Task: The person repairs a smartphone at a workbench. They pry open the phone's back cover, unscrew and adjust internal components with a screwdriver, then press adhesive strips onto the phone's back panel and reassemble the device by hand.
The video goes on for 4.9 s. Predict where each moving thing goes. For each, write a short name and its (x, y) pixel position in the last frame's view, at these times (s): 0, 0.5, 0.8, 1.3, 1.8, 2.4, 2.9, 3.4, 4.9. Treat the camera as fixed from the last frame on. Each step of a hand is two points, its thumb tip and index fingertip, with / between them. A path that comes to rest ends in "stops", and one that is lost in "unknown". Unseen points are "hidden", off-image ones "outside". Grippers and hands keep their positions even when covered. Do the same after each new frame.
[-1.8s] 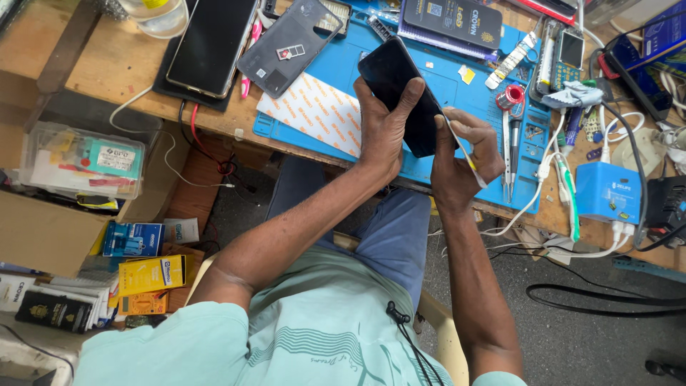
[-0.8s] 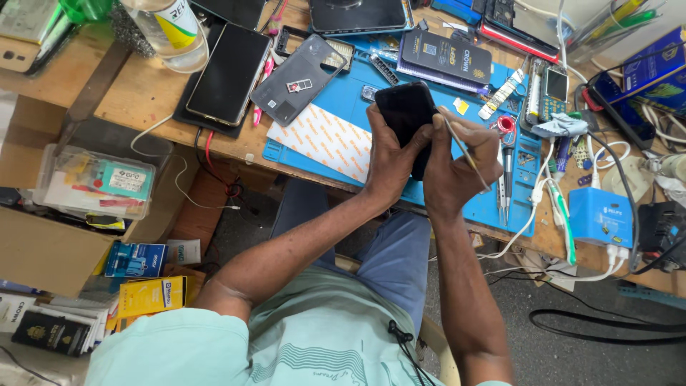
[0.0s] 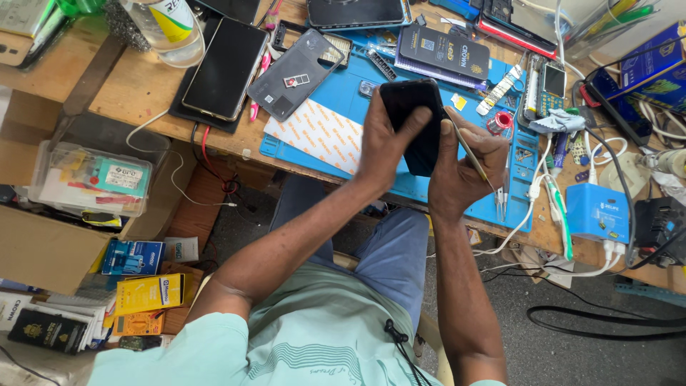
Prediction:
black smartphone with back cover removed: (417, 123) (424, 129) (430, 132) (446, 124) (436, 132) (436, 127) (437, 126) (440, 126) (436, 112)
flat metal pry tool with yellow band: (469, 152) (472, 164) (474, 165) (511, 181) (498, 201) (500, 196) (478, 193) (541, 154) (487, 152)
left hand: (427, 112)/(412, 90) (429, 108)/(420, 102) (437, 121)/(429, 113) (458, 136)/(446, 118) (448, 145)/(438, 126) (450, 140)/(441, 123) (453, 137)/(444, 120) (456, 131)/(445, 113) (462, 114)/(448, 97)
right hand: (445, 124)/(464, 136) (450, 122)/(466, 137) (458, 128)/(472, 145) (488, 143)/(510, 161) (468, 152)/(489, 169) (468, 149)/(486, 165) (462, 143)/(476, 164) (480, 130)/(502, 137) (465, 108)/(478, 123)

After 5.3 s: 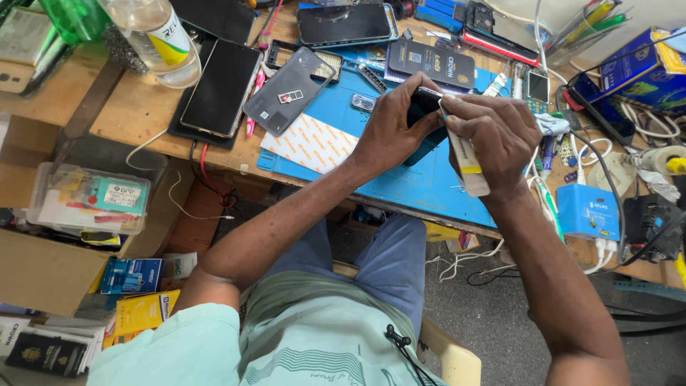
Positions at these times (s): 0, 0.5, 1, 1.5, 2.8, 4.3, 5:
black smartphone with back cover removed: (424, 118) (423, 117) (462, 131) (404, 163) (398, 169) (393, 168) (387, 162)
flat metal pry tool with yellow band: (464, 152) (466, 133) (537, 153) (486, 203) (499, 196) (434, 193) (427, 183)
left hand: (450, 116)/(437, 101) (445, 118)/(437, 100) (469, 136)/(469, 104) (436, 177)/(435, 163) (430, 181)/(435, 167) (387, 169)/(381, 150) (381, 161)/(373, 151)
right hand: (442, 114)/(458, 126) (432, 102)/(449, 112) (486, 120)/(512, 136) (460, 172)/(471, 183) (461, 176)/(479, 180) (415, 172)/(428, 181) (404, 161)/(416, 171)

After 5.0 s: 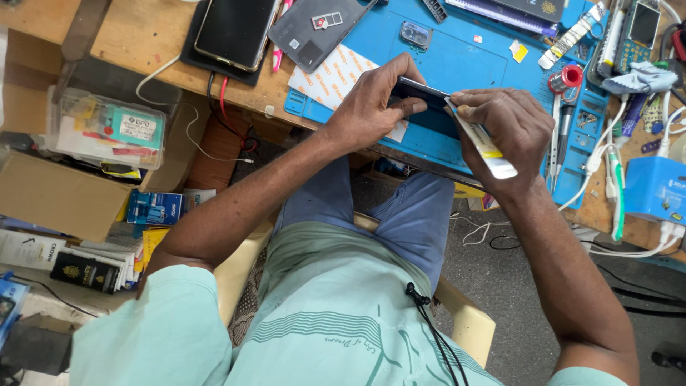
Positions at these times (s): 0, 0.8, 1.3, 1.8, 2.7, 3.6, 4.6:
black smartphone with back cover removed: (431, 107) (420, 105) (405, 100) (466, 95) (501, 120) (506, 127) (507, 120)
flat metal pry tool with yellow band: (481, 139) (451, 137) (422, 121) (507, 159) (534, 168) (556, 171) (586, 155)
left hand: (424, 106)/(416, 92) (425, 105)/(414, 91) (415, 101)/(410, 83) (485, 103)/(489, 73) (514, 113)/(517, 93) (516, 123)/(529, 96) (521, 121)/(541, 90)
right hand: (455, 109)/(470, 123) (428, 105)/(444, 115) (406, 102)/(421, 101) (489, 96)/(509, 123) (531, 111)/(540, 134) (547, 112)/(564, 138) (549, 110)/(574, 134)

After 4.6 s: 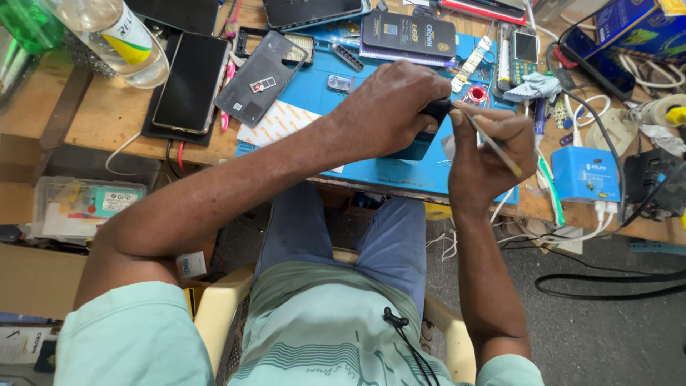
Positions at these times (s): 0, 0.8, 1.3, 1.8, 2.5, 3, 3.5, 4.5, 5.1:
black smartphone with back cover removed: (423, 131) (397, 103) (403, 100) (403, 106) (404, 103) (404, 97) (402, 94) (391, 93) (417, 98)
flat metal pry tool with yellow band: (495, 148) (488, 123) (470, 141) (464, 158) (441, 164) (443, 154) (448, 145) (437, 110) (462, 136)
left hand: (435, 129)/(442, 101) (426, 108)/(420, 77) (425, 110)/(419, 97) (427, 120)/(420, 106) (427, 118)/(417, 101) (428, 110)/(421, 94) (429, 106)/(419, 89) (418, 100)/(418, 68) (429, 104)/(425, 85)
right hand: (454, 116)/(480, 132) (442, 96)/(466, 104) (439, 105)/(458, 121) (433, 118)/(456, 130) (430, 120)/(443, 130) (427, 111)/(444, 121) (430, 105)/(444, 115) (399, 82)/(420, 92) (436, 89)/(457, 113)

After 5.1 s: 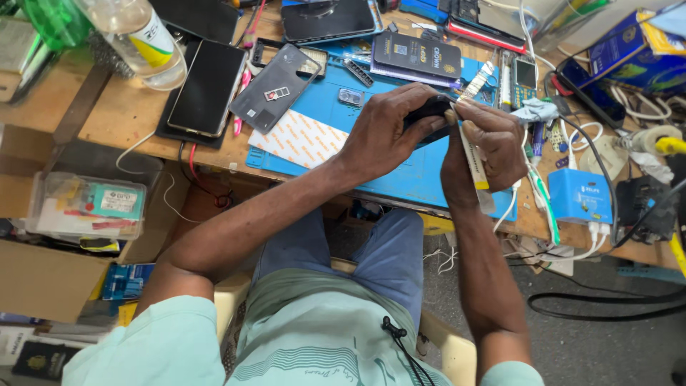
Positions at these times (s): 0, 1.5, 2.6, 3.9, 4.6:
black smartphone with back cover removed: (429, 118) (365, 142) (364, 142) (363, 146) (397, 108)
flat metal pry tool with yellow band: (474, 159) (468, 157) (470, 157) (482, 137) (478, 157)
left hand: (440, 124)/(437, 105) (397, 148)/(394, 139) (397, 151)/(393, 141) (397, 154)/(395, 140) (400, 68)/(410, 61)
right hand: (449, 110)/(470, 135) (421, 139)/(432, 149) (420, 140)/(428, 147) (428, 135)/(440, 134) (415, 159)/(413, 141)

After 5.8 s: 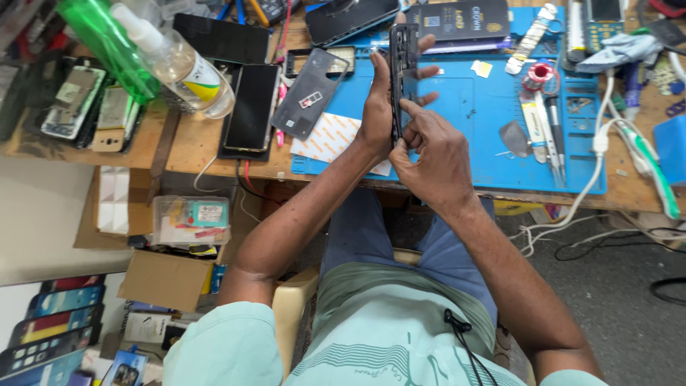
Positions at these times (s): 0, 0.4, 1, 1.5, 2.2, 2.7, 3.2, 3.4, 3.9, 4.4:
black smartphone with back cover removed: (403, 84) (404, 87) (405, 86) (439, 104) (443, 105) (440, 97) (403, 97) (392, 120) (413, 142) (414, 141)
dark precision screwdriver: (556, 129) (556, 129) (556, 129) (556, 129) (556, 129) (556, 129) (556, 129) (556, 129) (547, 139) (466, 34)
left hand: (376, 65)/(411, 32) (367, 63)/(400, 26) (387, 76)/(405, 34) (448, 124)/(421, 33) (448, 129)/(438, 32) (438, 132)/(448, 38) (402, 113)/(393, 43) (352, 93)/(382, 55) (372, 95)/(416, 76) (379, 92)/(418, 74)
right hand: (404, 143)/(403, 101) (388, 150)/(393, 105) (410, 140)/(408, 103) (459, 89)/(457, 62) (465, 93)/(465, 52) (472, 70)/(467, 51) (567, 50)/(560, 54) (579, 108)/(585, 104) (569, 110)/(588, 113) (494, 68)/(564, 10)

